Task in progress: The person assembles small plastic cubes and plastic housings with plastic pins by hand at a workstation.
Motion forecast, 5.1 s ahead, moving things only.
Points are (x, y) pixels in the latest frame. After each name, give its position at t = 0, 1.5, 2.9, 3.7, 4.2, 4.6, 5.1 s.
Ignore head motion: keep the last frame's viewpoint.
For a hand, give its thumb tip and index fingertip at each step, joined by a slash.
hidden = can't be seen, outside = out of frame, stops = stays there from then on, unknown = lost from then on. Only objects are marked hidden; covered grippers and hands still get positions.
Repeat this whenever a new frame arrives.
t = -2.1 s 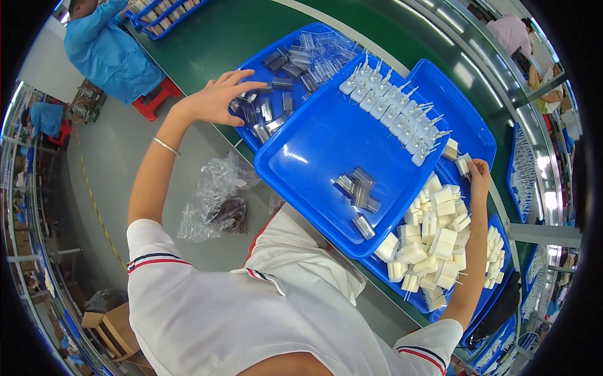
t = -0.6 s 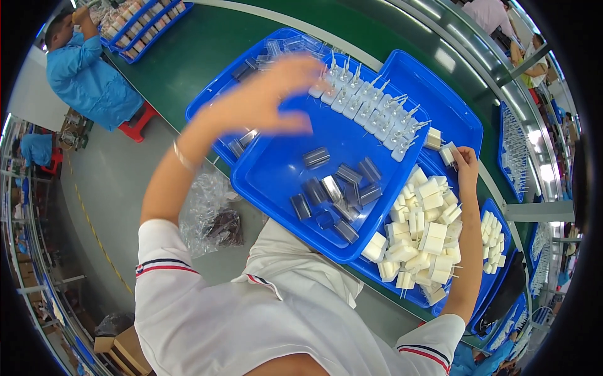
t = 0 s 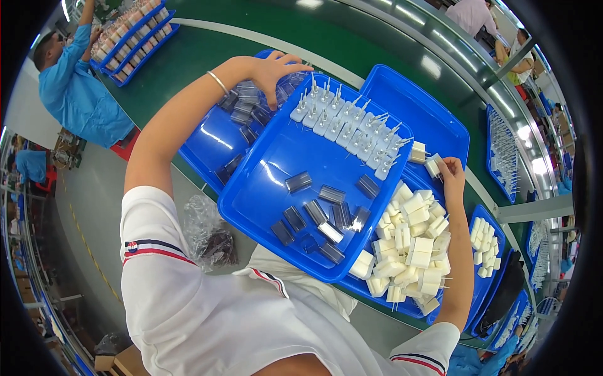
handful of clear plastic sleeves: (287, 86) (335, 124) (327, 178) stops
handful of clear plastic sleeves: (279, 76) (279, 76) (279, 76) (289, 86) (290, 84) (287, 85) (299, 77)
left hand: (267, 108)/(311, 71) (326, 142)/(357, 121) (279, 95)/(286, 59) (284, 98)/(300, 82) (290, 97)/(302, 69) (291, 95)/(294, 76) (312, 98)/(314, 72)

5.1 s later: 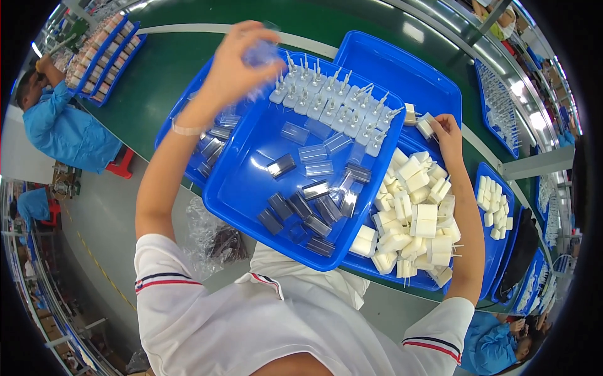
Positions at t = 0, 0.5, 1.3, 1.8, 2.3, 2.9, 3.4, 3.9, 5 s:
handful of clear plastic sleeves: (262, 56) (332, 157) (317, 139) (317, 139) (317, 139) (317, 139) (317, 139) (317, 139) hidden
handful of dark plastic sleeves: (215, 136) (215, 136) (201, 135) (203, 137) (205, 127) (204, 121) (187, 116) (319, 203) (327, 202)
left hand: (279, 74)/(277, 48) (326, 172)/(354, 130) (215, 149)/(190, 107) (207, 102)/(196, 83) (217, 138)/(211, 115) (219, 130)/(207, 107) (206, 125)/(189, 102) (308, 235)/(320, 204) (407, 243)/(430, 215)
right hand: (433, 122)/(436, 120) (434, 119)/(436, 118) (435, 118)/(436, 118) (435, 119)/(436, 118) (434, 118)/(436, 118) (434, 120)/(436, 119) (433, 118)/(434, 117) (481, 159)/(484, 148) (425, 277)/(451, 272)

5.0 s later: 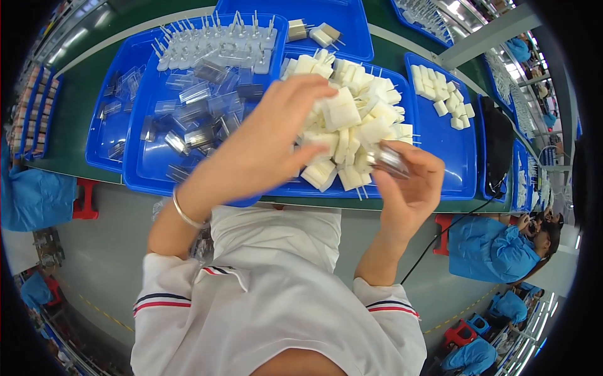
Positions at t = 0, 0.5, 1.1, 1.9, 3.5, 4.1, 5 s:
pair of white plugs: (339, 110) (336, 111) (298, 148) (288, 160) (183, 158) (220, 161) (245, 164)
dark plastic sleeve: (389, 161) (398, 154) (353, 148) (325, 159) (196, 155) (230, 163) hidden
clear plastic sleeve: hidden hidden hidden hidden (211, 97) (261, 139) (278, 159)
left hand: (326, 138)/(334, 93) (343, 123)/(337, 99) (302, 163)/(298, 138) (289, 166)/(290, 150) (200, 166)/(185, 143) (225, 160)/(220, 147) (257, 165)/(255, 154)
right hand: (371, 173)/(401, 154) (392, 170)/(416, 150) (356, 167)/(375, 140) (320, 178)/(337, 154) (229, 99)/(226, 79) (286, 159)/(293, 120) (285, 179)/(300, 152)

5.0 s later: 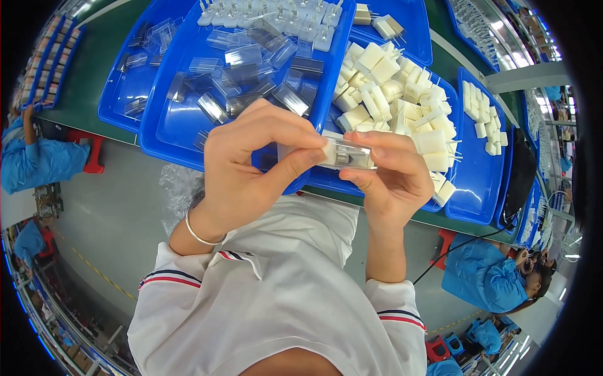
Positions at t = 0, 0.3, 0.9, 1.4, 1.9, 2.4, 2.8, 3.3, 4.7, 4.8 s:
pair of white plugs: (309, 152) (306, 159) (317, 184) (325, 191) (339, 205) (480, 132) (429, 43) (403, 33) stops
dark plastic sleeve: hidden hidden hidden (322, 212) (333, 229) (477, 149) (427, 50) (403, 40) stops
clear plastic sleeve: (350, 155) (351, 160) (363, 185) (357, 184) (350, 199) (483, 118) (432, 38) (405, 27) stops
pair of white plugs: hidden hidden hidden hidden (375, 141) (374, 140) (281, 156) (202, 142) (310, 156) (312, 156)
dark plastic sleeve: hidden hidden hidden hidden hidden hidden hidden (294, 95) (366, 154) (365, 155)
left hand: (316, 154)/(318, 141) (313, 169)/(317, 146) (285, 193)/(300, 137) (299, 200)/(312, 177) (321, 211)/(325, 167) (364, 157)/(369, 125) (286, 179)/(266, 130) (202, 153)/(179, 121) (321, 169)/(314, 147) (324, 166)/(318, 145)
right hand: (342, 175)/(369, 151) (341, 179)/(363, 152) (349, 215)/(374, 179) (350, 211)/(369, 173) (344, 226)/(360, 192) (500, 155)/(497, 121) (436, 46)/(436, 31) (304, 111)/(292, 86) (379, 172)/(365, 144) (375, 174)/(363, 144)

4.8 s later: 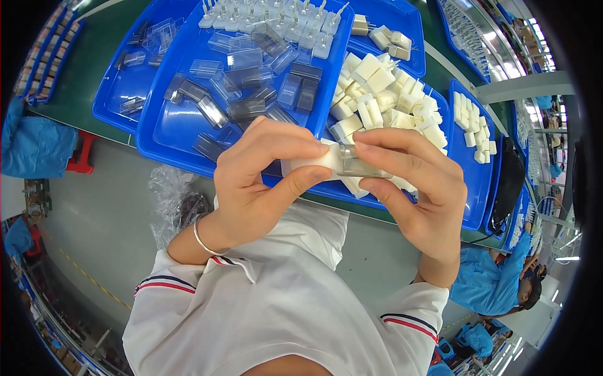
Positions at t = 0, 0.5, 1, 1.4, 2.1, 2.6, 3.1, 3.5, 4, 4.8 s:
pair of white plugs: (314, 162) (307, 170) (322, 185) (314, 193) (211, 129) (243, 133) (275, 150) (282, 157) (290, 168) (359, 200)
dark plastic sleeve: (363, 162) (351, 171) (366, 184) (336, 183) (228, 135) (261, 142) hidden hidden hidden hidden
clear plastic sleeve: hidden hidden hidden hidden (237, 62) (312, 126) (331, 143) (333, 154) (337, 166) (367, 199)
left hand: (323, 172)/(318, 151) (321, 175)/(320, 165) (299, 210)/(302, 144) (304, 184)/(303, 143) (218, 140)/(205, 111) (255, 139)/(245, 119) (298, 163)/(284, 135) (289, 168)/(289, 141) (300, 190)/(301, 156) (337, 203)/(340, 184)
right hand: (371, 181)/(362, 151) (344, 189)/(356, 170) (354, 202)/(362, 182) (333, 204)/(340, 172) (264, 57)/(241, 47) (338, 141)/(320, 112) (327, 168)/(334, 132) (323, 176)/(333, 144) (325, 186)/(339, 161) (362, 214)/(374, 196)

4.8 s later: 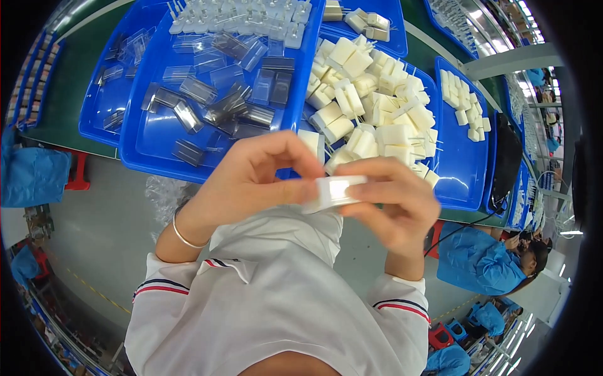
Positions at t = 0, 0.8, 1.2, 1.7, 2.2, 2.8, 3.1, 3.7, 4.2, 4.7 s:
pair of white plugs: (334, 193) (379, 72) (389, 35) stops
pair of white plugs: hidden (340, 106) (173, 108) (250, 124) (256, 131) (264, 146) (272, 154) (284, 158) (277, 156) (228, 144)
dark plastic sleeve: hidden (216, 43) (199, 41) (236, 85) (286, 117) (307, 147) (313, 144) (297, 146) (260, 131) (202, 128)
left hand: (315, 196)/(316, 177) (307, 115)/(321, 83) (151, 120)/(148, 94) (232, 127)/(231, 99) (266, 138)/(247, 112) (273, 152)/(229, 124) (283, 178)/(237, 102) (271, 154)/(257, 133) (281, 188)/(271, 139) (234, 169)/(219, 140)
right hand: (344, 206)/(355, 187) (378, 7)/outside (237, 46)/(227, 23) (299, 116)/(296, 81) (311, 148)/(310, 121) (320, 162)/(319, 155) (322, 164)/(327, 148) (312, 168)/(318, 151) (294, 132)/(291, 112) (241, 81)/(235, 102)

